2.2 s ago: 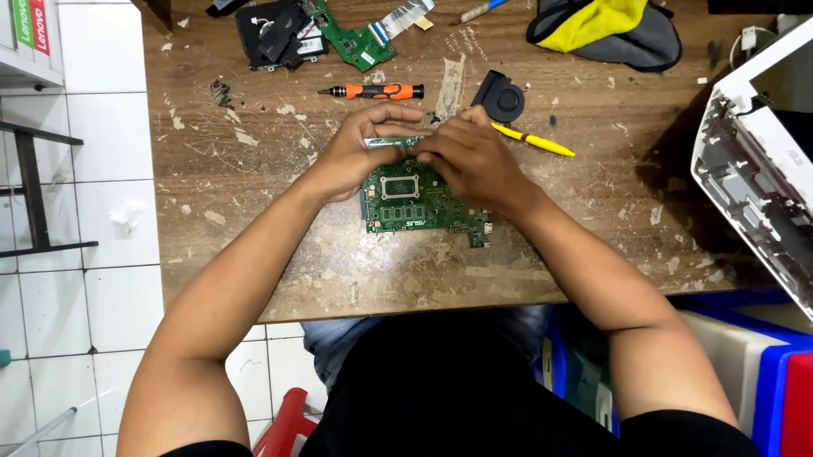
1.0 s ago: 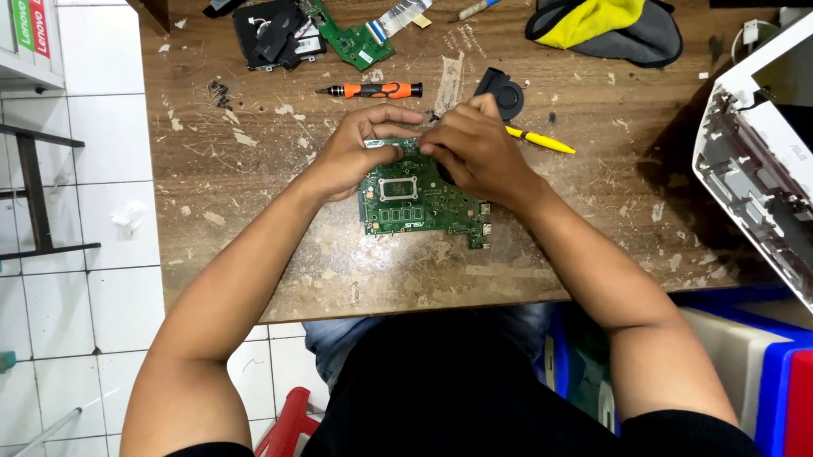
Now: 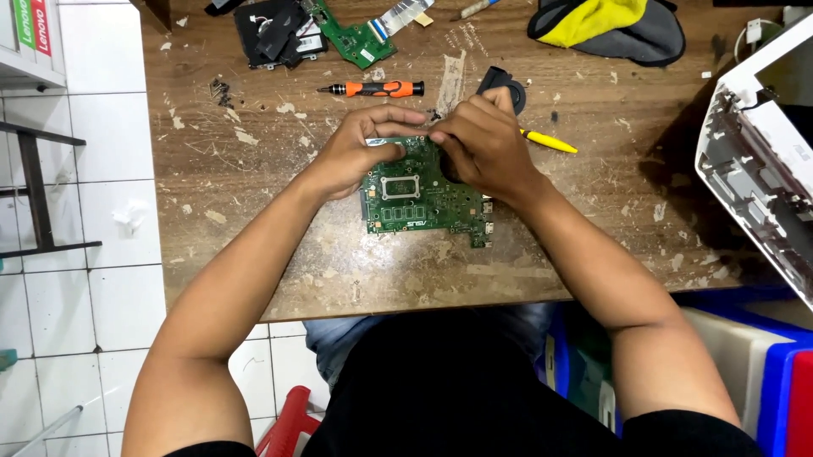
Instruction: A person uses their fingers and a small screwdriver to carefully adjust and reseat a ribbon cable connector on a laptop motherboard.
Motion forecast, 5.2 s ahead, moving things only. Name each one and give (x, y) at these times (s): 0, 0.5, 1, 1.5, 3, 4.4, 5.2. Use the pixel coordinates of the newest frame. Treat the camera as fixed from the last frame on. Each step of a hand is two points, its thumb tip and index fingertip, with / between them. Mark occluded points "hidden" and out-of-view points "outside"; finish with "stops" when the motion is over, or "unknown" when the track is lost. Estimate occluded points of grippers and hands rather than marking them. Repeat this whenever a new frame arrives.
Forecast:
small yellow-handled brush: (527, 135) (527, 135) (527, 135) (527, 135) (527, 135) (516, 127) (505, 135)
left hand: (404, 153)/(426, 115) (402, 151)/(425, 114) (403, 155)/(428, 119) (404, 147)/(429, 117) (403, 121)/(425, 116) (400, 151)/(427, 117) (406, 156)/(426, 116)
right hand: (432, 133)/(436, 137) (423, 144)/(421, 146) (422, 136)/(421, 134) (419, 141)/(419, 140) (428, 140)/(427, 141) (516, 144)/(516, 129) (497, 141)/(495, 138)

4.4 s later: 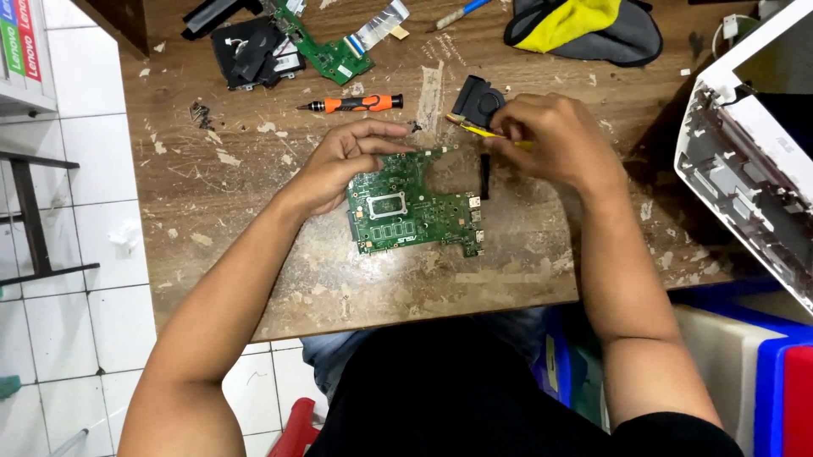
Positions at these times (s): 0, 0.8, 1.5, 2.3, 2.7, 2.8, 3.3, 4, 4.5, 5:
small yellow-handled brush: (494, 136) (482, 146) (459, 157) (462, 159) (478, 157) (481, 154) (475, 159) (464, 141) (464, 157) (464, 155)
right hand: (498, 151)/(496, 137) (477, 151)/(475, 148) (456, 158)/(460, 159) (459, 166)/(462, 165) (476, 164)/(476, 161) (480, 162)/(482, 159) (472, 165)/(473, 164) (463, 148)/(466, 151) (459, 159)/(463, 161) (461, 158)/(465, 160)

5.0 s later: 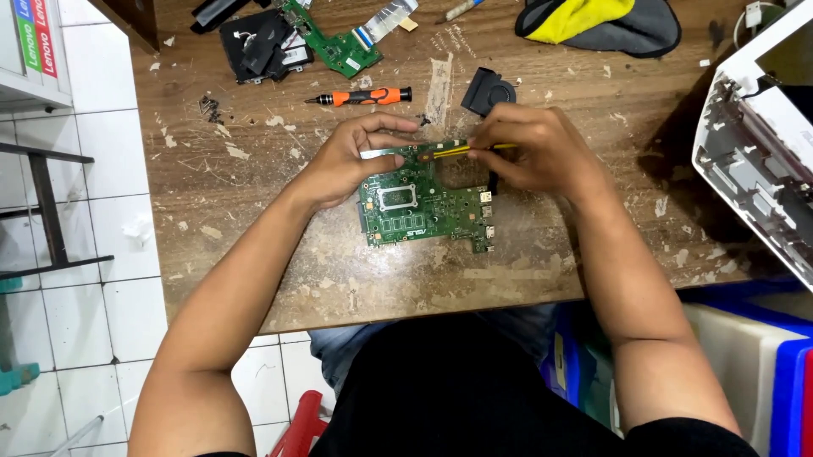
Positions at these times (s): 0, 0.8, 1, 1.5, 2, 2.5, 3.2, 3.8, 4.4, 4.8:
small yellow-handled brush: (474, 149) (475, 147) (477, 143) (476, 145) (458, 160) (456, 149) (479, 143) (475, 164) (460, 155) (482, 138)
right hand: (471, 152)/(475, 154) (472, 152)/(476, 154) (473, 148)/(478, 149) (473, 149)/(477, 147) (458, 164)/(462, 164) (456, 156)/(462, 157) (476, 147)/(484, 147) (470, 167)/(475, 162) (456, 160)/(464, 157) (475, 145)/(486, 145)

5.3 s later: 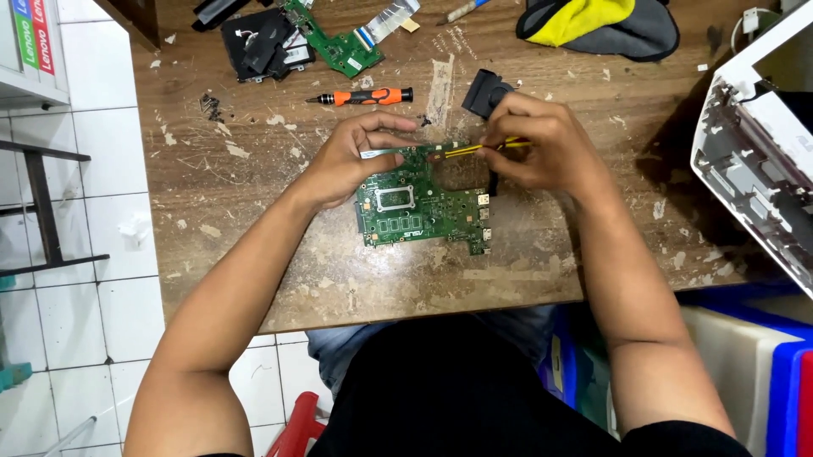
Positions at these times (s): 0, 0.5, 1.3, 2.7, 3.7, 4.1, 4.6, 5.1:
right hand: (478, 152)/(492, 150) (465, 156)/(473, 154) (474, 145)/(484, 146) (471, 150)/(479, 150) (472, 146)/(481, 145) (466, 151)/(475, 149) stops

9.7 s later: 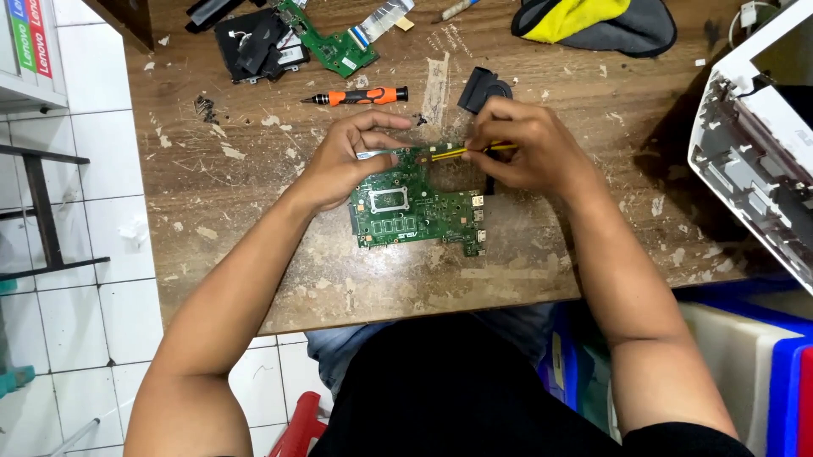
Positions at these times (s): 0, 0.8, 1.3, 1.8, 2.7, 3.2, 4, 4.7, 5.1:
small yellow-handled brush: (471, 150) (465, 158) (475, 146) (488, 141) (458, 156) (455, 151) (473, 151) (473, 132) (470, 154)
right hand: (463, 152)/(471, 151) (456, 160)/(467, 160) (468, 151)/(477, 151) (485, 148)/(496, 147) (452, 159)/(462, 159) (452, 155)/(460, 157) (466, 153)/(477, 152) (466, 137)/(478, 137) (461, 156)/(472, 155)

